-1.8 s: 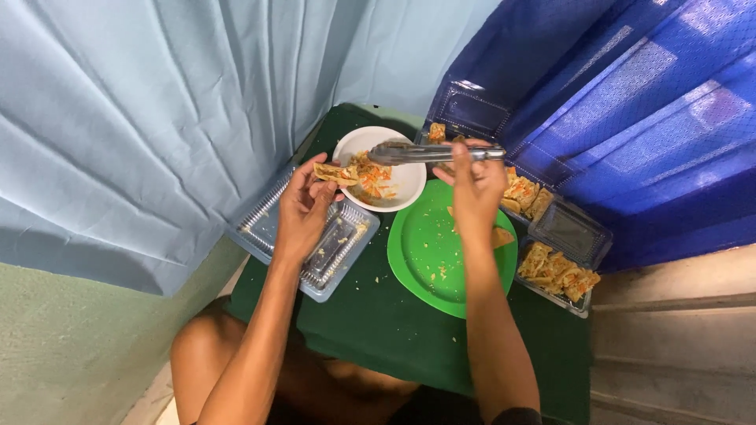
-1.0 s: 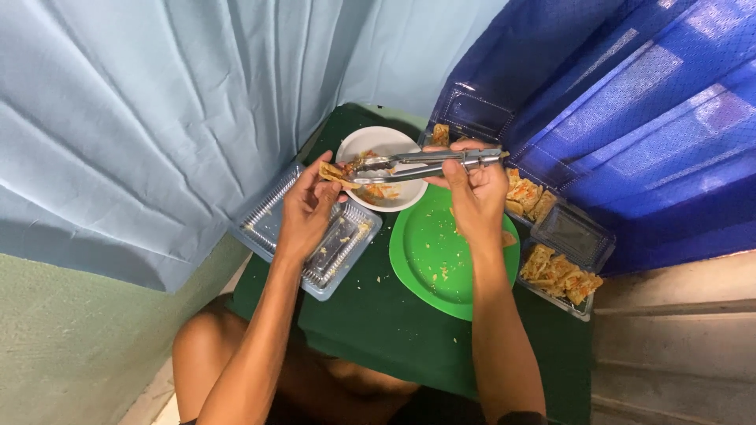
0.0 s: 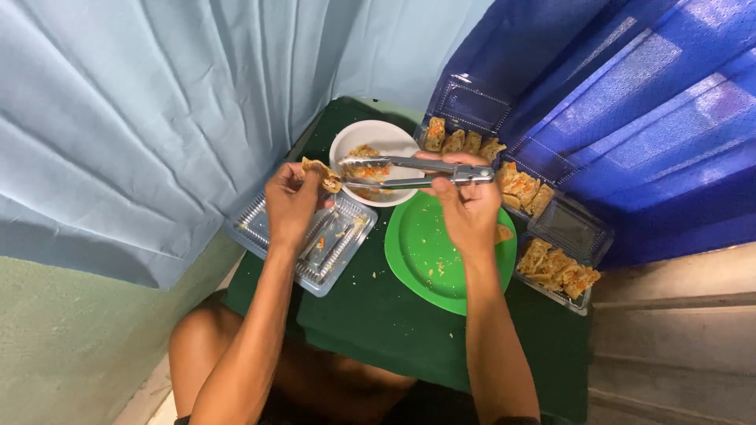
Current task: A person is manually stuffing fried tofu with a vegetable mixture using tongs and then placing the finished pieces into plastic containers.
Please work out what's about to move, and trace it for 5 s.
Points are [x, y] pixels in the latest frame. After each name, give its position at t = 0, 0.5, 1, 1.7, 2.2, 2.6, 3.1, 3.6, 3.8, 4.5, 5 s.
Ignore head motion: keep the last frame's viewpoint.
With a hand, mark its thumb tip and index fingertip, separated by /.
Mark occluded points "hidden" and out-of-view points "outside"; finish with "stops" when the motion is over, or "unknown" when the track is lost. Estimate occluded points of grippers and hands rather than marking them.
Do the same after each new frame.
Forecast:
metal tongs: [417, 174] [396, 226] [401, 221] [434, 190] [405, 163] [440, 152] [422, 159] [405, 178] [424, 168] [418, 176] [423, 171]
stuffed fried tofu piece: [321, 175] [297, 187] [295, 196] [310, 200] [321, 193] [320, 190] stops
left hand: [318, 167]/[318, 173] [290, 180]/[290, 183] [289, 189]/[293, 185] [304, 190]/[311, 192] [312, 183]/[319, 182] [309, 181]/[313, 170] stops
right hand: [435, 178]/[444, 159] [409, 228]/[418, 211] [421, 221]/[428, 209] [452, 191]/[460, 180] [427, 151]/[436, 144] [462, 142]/[467, 139] [439, 147]/[443, 142] [435, 173]/[439, 162] [454, 165]/[461, 159] [456, 170]/[458, 163] [438, 167]/[448, 161]

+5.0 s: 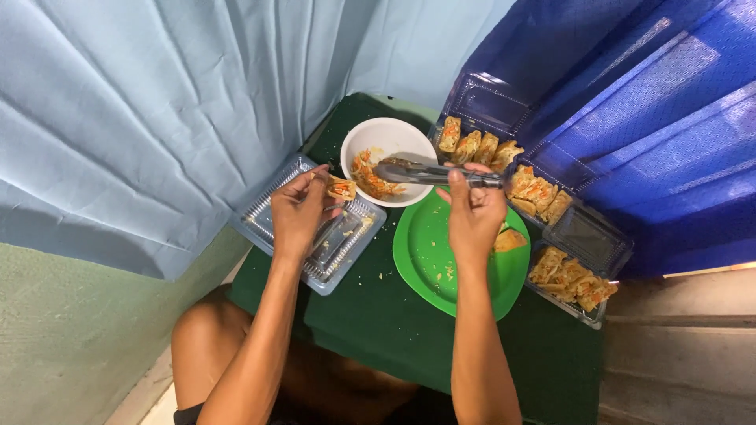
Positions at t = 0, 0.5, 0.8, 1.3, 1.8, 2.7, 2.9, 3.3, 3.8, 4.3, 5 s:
metal tongs: [439, 175] [429, 180] [421, 184] [414, 186] [436, 175] [443, 185] [430, 175] [437, 174] [443, 172] [402, 191] [434, 182]
right hand: [455, 171]/[466, 165] [471, 175]/[471, 169] [452, 180]/[457, 172] [438, 186]/[446, 175] [466, 175]/[472, 166] [461, 178]/[475, 170] [442, 173]/[455, 164] [445, 175]/[463, 167] [468, 171]/[475, 165] [429, 190]/[438, 179] [438, 183]/[454, 175]

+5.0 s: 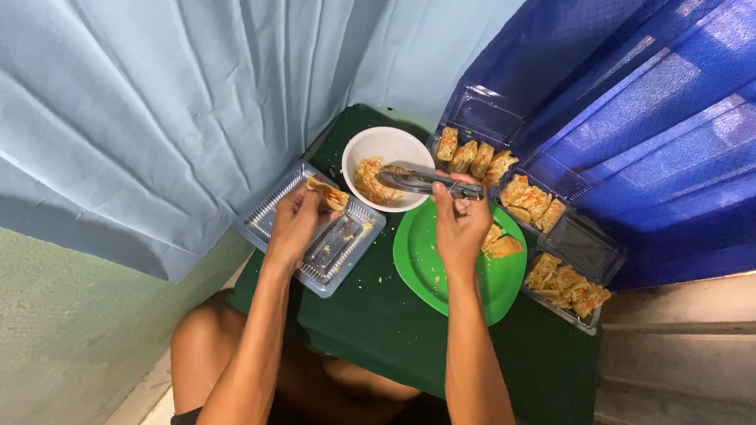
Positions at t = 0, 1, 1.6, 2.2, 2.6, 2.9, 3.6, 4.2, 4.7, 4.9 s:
metal tongs: [431, 184] [426, 190] [446, 178] [424, 168] [434, 153] [415, 152] [416, 150] [416, 188] [424, 186] [451, 180]
left hand: [317, 188]/[326, 179] [337, 204]/[332, 174] stops
right hand: [435, 184]/[450, 177] [459, 187]/[463, 178] [460, 178]/[475, 170] [433, 163]/[444, 158] [439, 145]/[451, 136] [416, 150]/[428, 136] [421, 147]/[431, 138] [450, 183]/[453, 175] [464, 181]/[464, 175] [478, 178]/[485, 174]

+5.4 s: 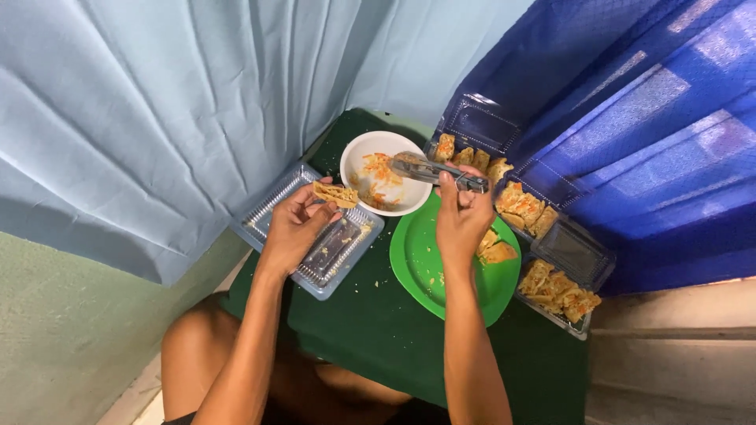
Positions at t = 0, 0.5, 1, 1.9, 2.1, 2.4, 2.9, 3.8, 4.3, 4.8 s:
metal tongs: [438, 174] [438, 170] [453, 180] [439, 184] [425, 192] [419, 196] [458, 181] [425, 194] [427, 193] [432, 200]
right hand: [444, 173]/[459, 167] [448, 169]/[459, 162] [487, 181]/[488, 179] [468, 182]/[473, 176] [465, 189]/[466, 181] [451, 193]/[455, 183] [473, 181]/[485, 177] [462, 191]/[463, 183] [468, 189]/[466, 182] [466, 197]/[468, 185]

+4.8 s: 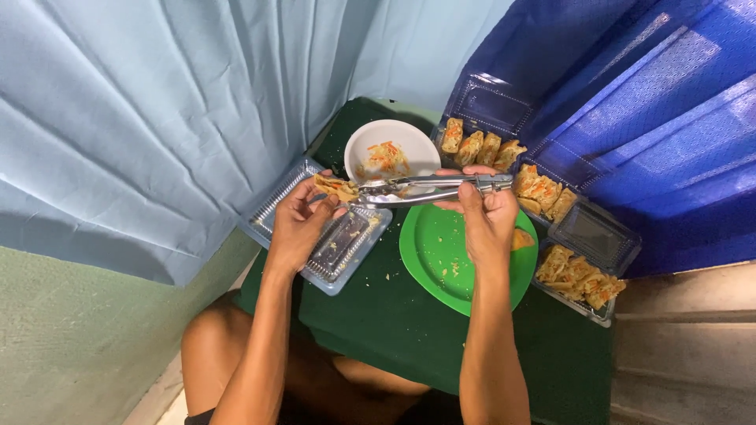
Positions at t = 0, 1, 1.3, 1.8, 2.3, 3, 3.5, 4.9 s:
metal tongs: [433, 189] [450, 161] [438, 157] [424, 159] [447, 156] [420, 177] [412, 179] [377, 257]
stuffed fried tofu piece: [335, 188] [336, 189] [336, 189] [338, 190] [336, 190] [336, 190] [336, 192] [292, 206]
left hand: [337, 200]/[330, 174] [335, 201]/[331, 177] [334, 198]/[332, 177] [336, 199]/[333, 179] [334, 200]/[331, 178] [336, 200]/[332, 174] [336, 199]/[330, 169] [292, 217]/[276, 190]
right hand: [468, 184]/[471, 171] [462, 158]/[478, 151] [451, 150]/[462, 140] [434, 149]/[444, 143] [452, 148]/[466, 141] [447, 168]/[452, 158] [438, 174]/[444, 158] [385, 265]/[397, 252]

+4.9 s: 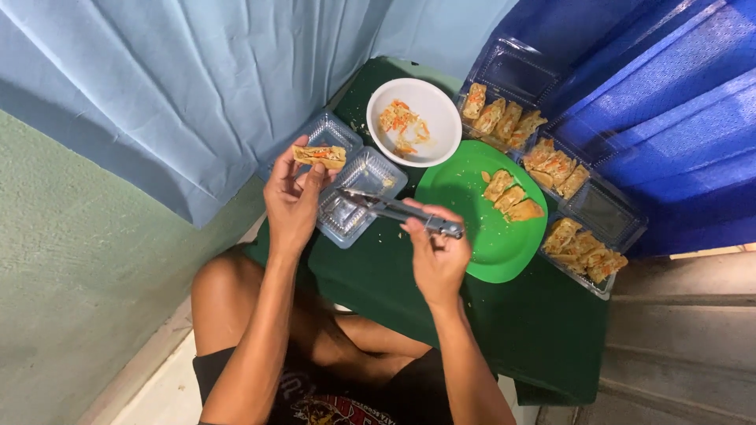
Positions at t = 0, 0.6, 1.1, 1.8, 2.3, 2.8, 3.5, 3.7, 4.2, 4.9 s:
metal tongs: [402, 213] [407, 217] [403, 222] [433, 185] [448, 188] [444, 199] [482, 188] [524, 200] [546, 237] [546, 204]
stuffed fried tofu piece: [319, 156] [320, 159] [321, 160] [339, 173] [337, 170] [335, 168] [353, 172] [363, 173] [369, 174] [370, 172]
left hand: [319, 166]/[303, 139] [320, 168]/[306, 139] [321, 169]/[307, 141] [340, 183]/[333, 151] [333, 178]/[326, 149] [332, 179]/[324, 148] [351, 183]/[344, 152] [360, 183]/[354, 152] [366, 184]/[360, 152] [367, 181]/[362, 151]
right hand: [410, 220]/[422, 209] [415, 225]/[428, 214] [418, 227]/[428, 215] [461, 184]/[468, 174] [482, 193]/[487, 182] [465, 201]/[474, 193] [528, 198]/[532, 189] [569, 210]/[572, 203] [571, 237]/[579, 234] [552, 209]/[571, 206]

